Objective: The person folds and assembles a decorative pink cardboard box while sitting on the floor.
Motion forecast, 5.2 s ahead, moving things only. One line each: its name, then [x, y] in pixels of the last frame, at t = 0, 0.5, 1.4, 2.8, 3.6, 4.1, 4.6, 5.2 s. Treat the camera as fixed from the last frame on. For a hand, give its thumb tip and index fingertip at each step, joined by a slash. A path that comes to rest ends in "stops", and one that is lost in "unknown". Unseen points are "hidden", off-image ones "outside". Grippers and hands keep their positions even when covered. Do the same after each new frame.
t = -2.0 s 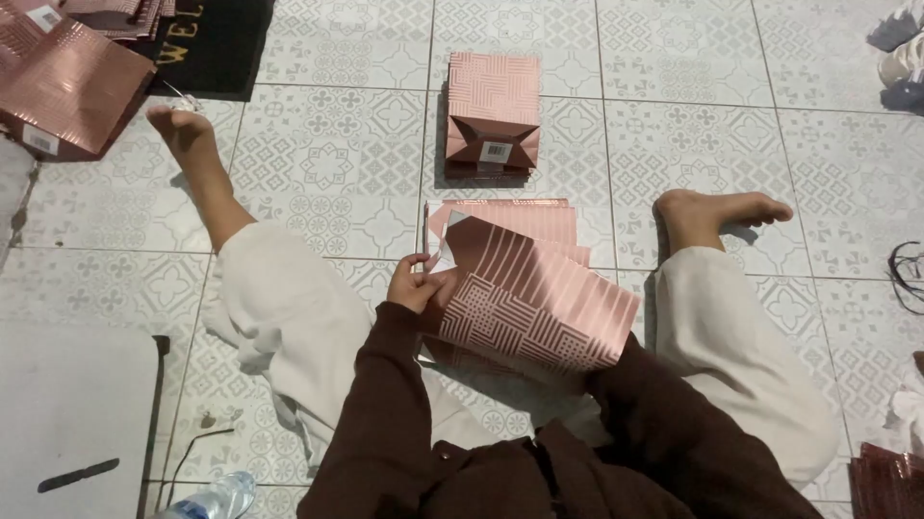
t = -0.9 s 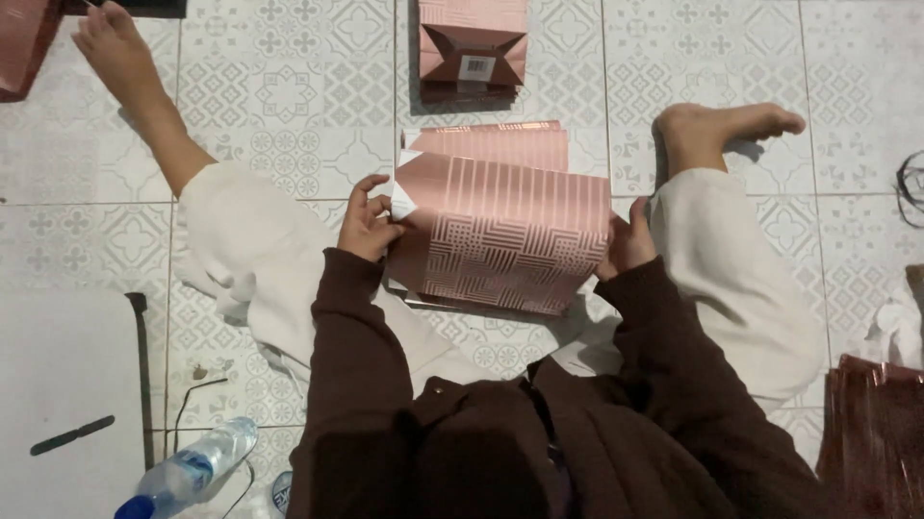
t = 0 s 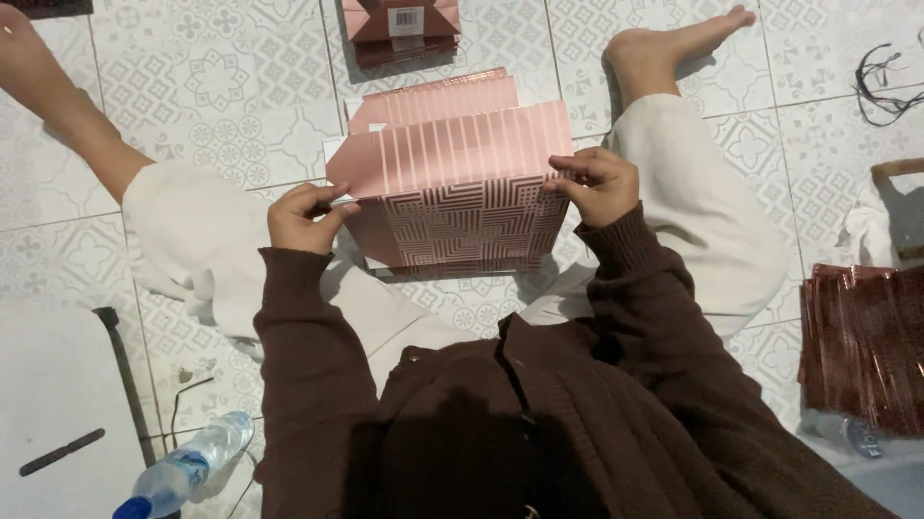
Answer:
pink patterned paper bag: [459, 190] [454, 197] [471, 213] [476, 213] [487, 220] [480, 227] [470, 228] [456, 207]
left hand: [356, 209]/[344, 186] [353, 204]/[344, 189] [456, 208]/[452, 180] [468, 192]/[465, 190] [482, 196]/[477, 198] [455, 201]/[447, 202] [398, 217]/[393, 217] [391, 160]/[389, 158]
right hand: [543, 184]/[556, 156] [548, 175]/[555, 169] [557, 173]/[554, 178] [541, 180]/[548, 183] [494, 196]/[496, 195] [507, 195]/[507, 198] [515, 194]/[525, 198] [478, 147]/[479, 147]

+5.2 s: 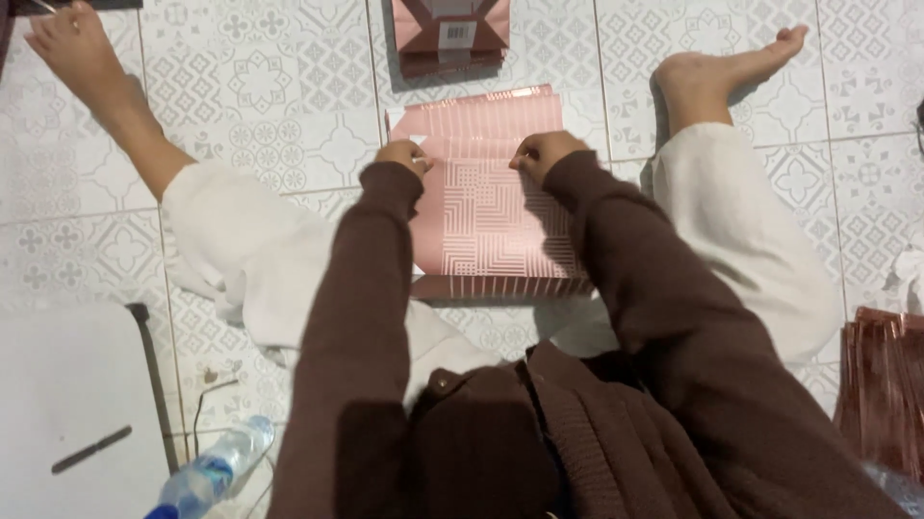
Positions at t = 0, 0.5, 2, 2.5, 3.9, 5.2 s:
pink patterned paper bag: [491, 223] [483, 211] [481, 202] [483, 196] stops
left hand: [427, 171]/[425, 169] [423, 151]/[418, 152] [467, 179]/[448, 142] [470, 162]/[441, 133] [473, 173]/[454, 139] [482, 167]/[452, 132]
right hand: [519, 165]/[519, 164] [500, 146]/[503, 146] [459, 164]/[479, 123] [503, 145]/[528, 117] [466, 157]/[479, 126] [498, 236]/[492, 206]

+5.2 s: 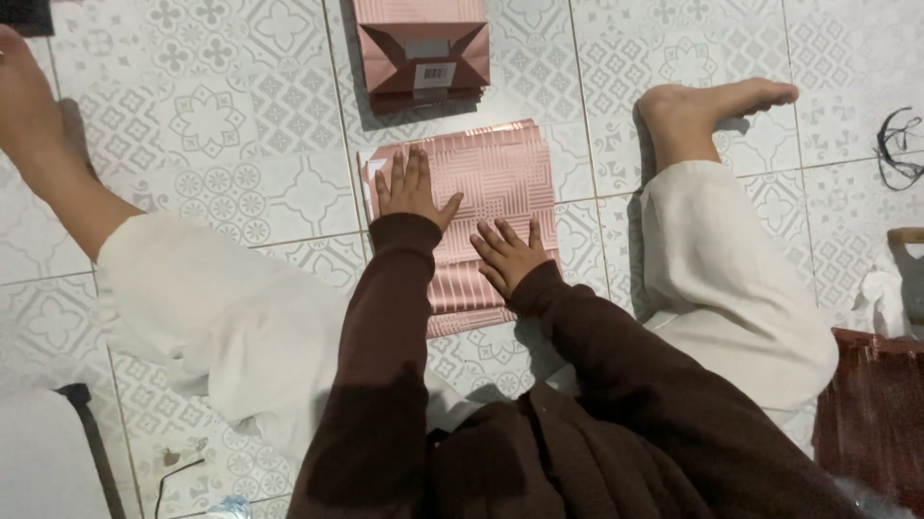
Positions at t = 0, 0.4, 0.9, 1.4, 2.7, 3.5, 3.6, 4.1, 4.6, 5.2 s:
left hand: [458, 197]/[422, 156] [458, 190]/[422, 151] [458, 187]/[420, 146] [462, 182]/[423, 138] [418, 308]/[407, 213] [418, 308]/[409, 213] [414, 308]/[410, 214] [404, 313]/[412, 221] [410, 313]/[416, 215] [375, 268]/[416, 213]
right hand: [477, 272]/[469, 239] [476, 253]/[470, 230] [467, 289]/[446, 267] [465, 311]/[437, 282] [461, 321]/[433, 285] [433, 304]/[444, 238] [434, 305]/[445, 238] [435, 305]/[447, 236] [426, 304]/[446, 233] [436, 301]/[452, 235]

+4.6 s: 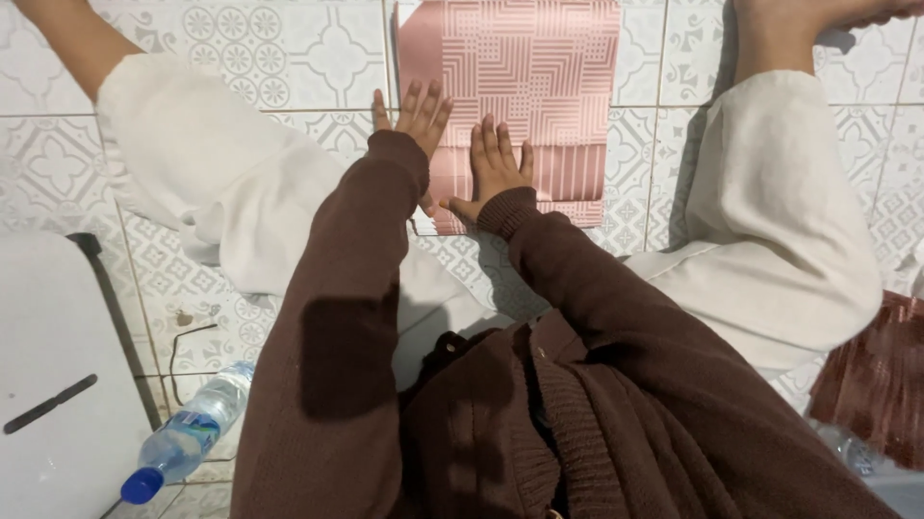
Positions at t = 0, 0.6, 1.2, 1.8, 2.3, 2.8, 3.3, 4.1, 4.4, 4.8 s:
pink patterned paper bag: [505, 101] [506, 103] [504, 97] [505, 95] [522, 90] [527, 110] [520, 123] [525, 175] [529, 173] [505, 180]
left hand: [428, 211]/[447, 99] [395, 156]/[447, 98] [413, 154]/[442, 91] [406, 154]/[442, 93] [421, 168]/[466, 87] [520, 68]/[515, 3] [509, 51]/[493, 29] [505, 174]/[481, 140] [505, 180]/[491, 158] [491, 195]/[491, 151]
right hand: [448, 202]/[479, 125] [458, 200]/[486, 127] [581, 192]/[607, 127] [588, 191]/[639, 111] [596, 176]/[649, 127] [542, 206]/[534, 204] [542, 199]/[531, 205] [521, 188]/[565, 168] [540, 172]/[583, 161] [560, 164]/[552, 159]

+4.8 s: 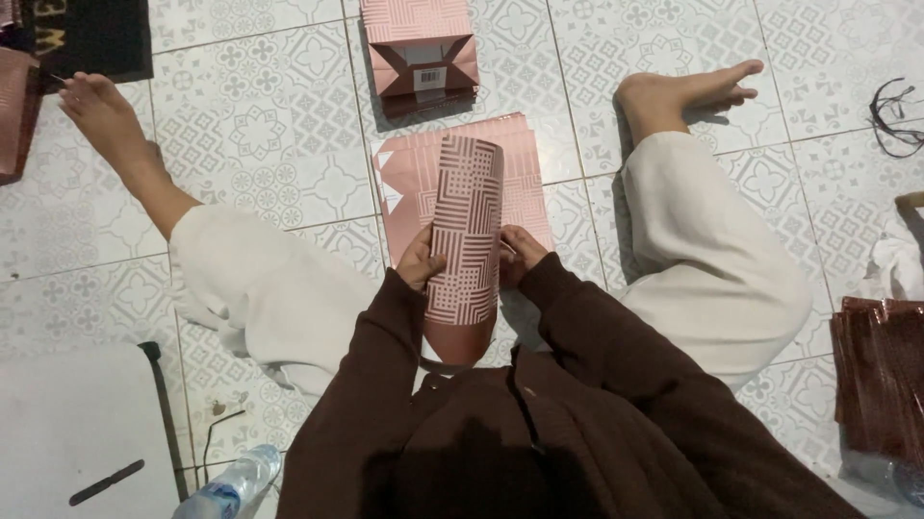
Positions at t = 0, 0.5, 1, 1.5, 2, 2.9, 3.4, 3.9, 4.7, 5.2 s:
pink patterned paper bag: [465, 248] [486, 232] [479, 212] [476, 238] [465, 219] [461, 208] [462, 215] stops
left hand: [450, 256]/[446, 226] [465, 273]/[465, 227] [427, 262]/[420, 220] [433, 250]/[403, 208] [420, 185]/[397, 167] [405, 152]/[403, 160] [406, 161]/[400, 165] [407, 165]/[399, 167] [406, 163]/[398, 164] [443, 181]/[421, 161]
right hand: [508, 231]/[504, 231] [537, 228]/[513, 210] [545, 215]/[532, 210] [543, 211]/[538, 188] [510, 168]/[507, 168] [485, 138]/[498, 141] [473, 147]/[497, 145] [481, 143]/[493, 138] [475, 145]/[495, 136] [468, 147]/[468, 146]

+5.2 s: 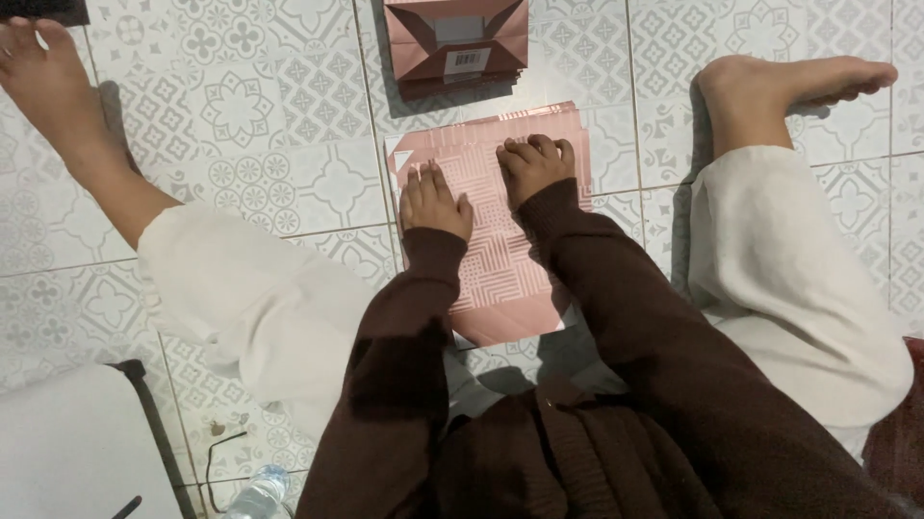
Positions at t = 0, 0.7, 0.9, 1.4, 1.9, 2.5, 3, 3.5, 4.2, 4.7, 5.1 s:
left hand: [463, 192]/[436, 166] [447, 196]/[411, 184] [445, 193]/[416, 184] [512, 184]/[500, 151] [516, 181]/[490, 140] [514, 172]/[500, 139] [510, 159]/[494, 130] stops
right hand: [498, 160]/[497, 156] [500, 188]/[521, 142] [513, 176]/[537, 152] [515, 189]/[521, 176] [524, 192]/[531, 171] [522, 174]/[521, 164] [516, 172]/[515, 156] [514, 166]/[517, 151] [530, 209]/[536, 201] [537, 233]/[542, 229] [535, 230]/[543, 225]

